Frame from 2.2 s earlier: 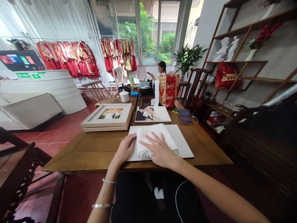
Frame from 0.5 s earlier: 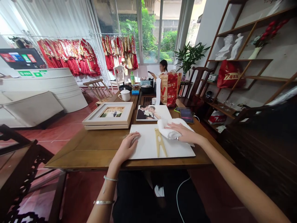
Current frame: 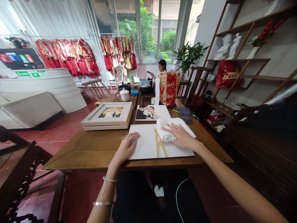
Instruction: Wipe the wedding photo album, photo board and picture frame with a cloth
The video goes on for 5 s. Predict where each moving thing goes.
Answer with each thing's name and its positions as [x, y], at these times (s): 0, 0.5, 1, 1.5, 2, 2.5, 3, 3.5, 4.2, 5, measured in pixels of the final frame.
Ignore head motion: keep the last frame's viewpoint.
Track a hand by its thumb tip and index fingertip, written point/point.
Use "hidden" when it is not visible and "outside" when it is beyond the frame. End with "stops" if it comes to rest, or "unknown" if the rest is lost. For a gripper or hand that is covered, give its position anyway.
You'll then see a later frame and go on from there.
white folded cloth: [174, 129] [178, 144] [166, 128] [168, 153] [159, 124] [157, 158] [152, 136] [160, 145] [140, 125] [156, 156]
right hand: [175, 141]/[162, 129] [187, 158]/[165, 143] [162, 135]/[153, 124] [176, 173]/[151, 155] [152, 132]/[148, 123] [155, 180]/[139, 160] [147, 148]/[140, 135] [160, 159]/[147, 146] [136, 132]/[132, 130] [167, 172]/[144, 162]

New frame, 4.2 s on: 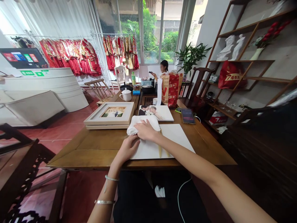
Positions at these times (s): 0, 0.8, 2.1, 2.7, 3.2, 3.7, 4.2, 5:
white folded cloth: [143, 125] [160, 156] [182, 127] [164, 150] [205, 143] [199, 140] [155, 149] [218, 144]
large white-backed photo board with gold stand: [161, 141] [161, 141] [161, 141] [161, 141] [169, 140] [169, 140] [177, 138] [174, 118]
left hand: [140, 141]/[143, 137] [139, 140]/[143, 136] [141, 141]/[144, 136] [139, 140]/[139, 133] [145, 142]/[138, 130] [133, 133]/[137, 131] [137, 136]/[144, 138] [118, 117]/[117, 109]
right hand: [139, 132]/[135, 129] [171, 173]/[148, 162] [181, 136]/[171, 126] [176, 168]/[150, 156] [208, 161]/[189, 142] [200, 154]/[184, 137] [158, 169]/[135, 159] [161, 162]/[160, 130]

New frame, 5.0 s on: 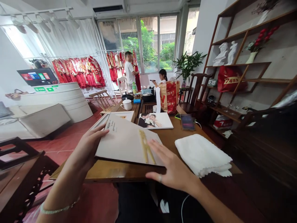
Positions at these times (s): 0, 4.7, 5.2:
large white-backed photo board with gold stand: [132, 142] [160, 125] hidden
right hand: [152, 174]/[150, 141] [163, 123]/[162, 124] unknown

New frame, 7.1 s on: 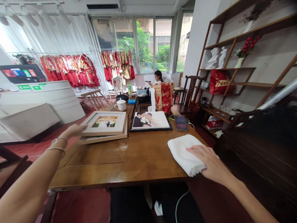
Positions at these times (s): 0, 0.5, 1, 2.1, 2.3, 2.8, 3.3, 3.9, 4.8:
white folded cloth: [190, 153] [190, 153] [228, 153] [183, 141] [184, 140] [182, 143] [211, 143] [182, 124] [167, 136]
light wooden picture frame with wedding photo: hidden hidden [135, 136] [159, 151] [159, 151] [157, 151] stops
right hand: [204, 166]/[186, 150] [198, 164]/[183, 152] [241, 149]/[212, 136] [193, 137]/[186, 136] [192, 137]/[188, 135] [190, 138]/[185, 135] [221, 142]/[216, 138] [187, 137]/[179, 126] [176, 144]/[167, 138]

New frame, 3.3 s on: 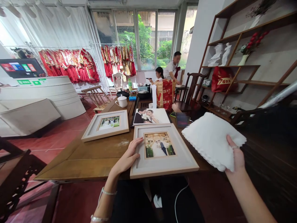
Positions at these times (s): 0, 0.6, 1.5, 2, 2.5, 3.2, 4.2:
white folded cloth: [213, 139] [184, 120] [168, 132] [173, 140] [183, 148] [185, 167] [175, 130]
right hand: [223, 138]/[218, 134] [189, 133]/[181, 121] [178, 140]/[169, 134] [180, 153]/[163, 142] [185, 164]/[170, 147] [196, 184]/[166, 169] [173, 138]/[162, 133]

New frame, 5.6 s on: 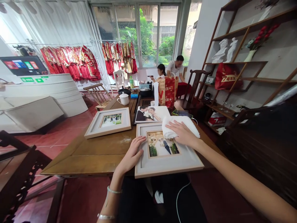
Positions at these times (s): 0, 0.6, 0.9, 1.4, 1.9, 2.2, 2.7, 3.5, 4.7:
white folded cloth: [179, 127] [192, 166] [183, 132] [165, 144] [195, 151] [181, 127] [172, 140] [180, 122] [172, 122]
right hand: [179, 137]/[166, 126] [214, 184]/[181, 170] [188, 145]/[172, 134] [171, 159]/[150, 147] [205, 165]/[179, 154] [181, 137]/[167, 127] [180, 153]/[159, 146] [181, 132]/[170, 122] [173, 132]/[161, 122]

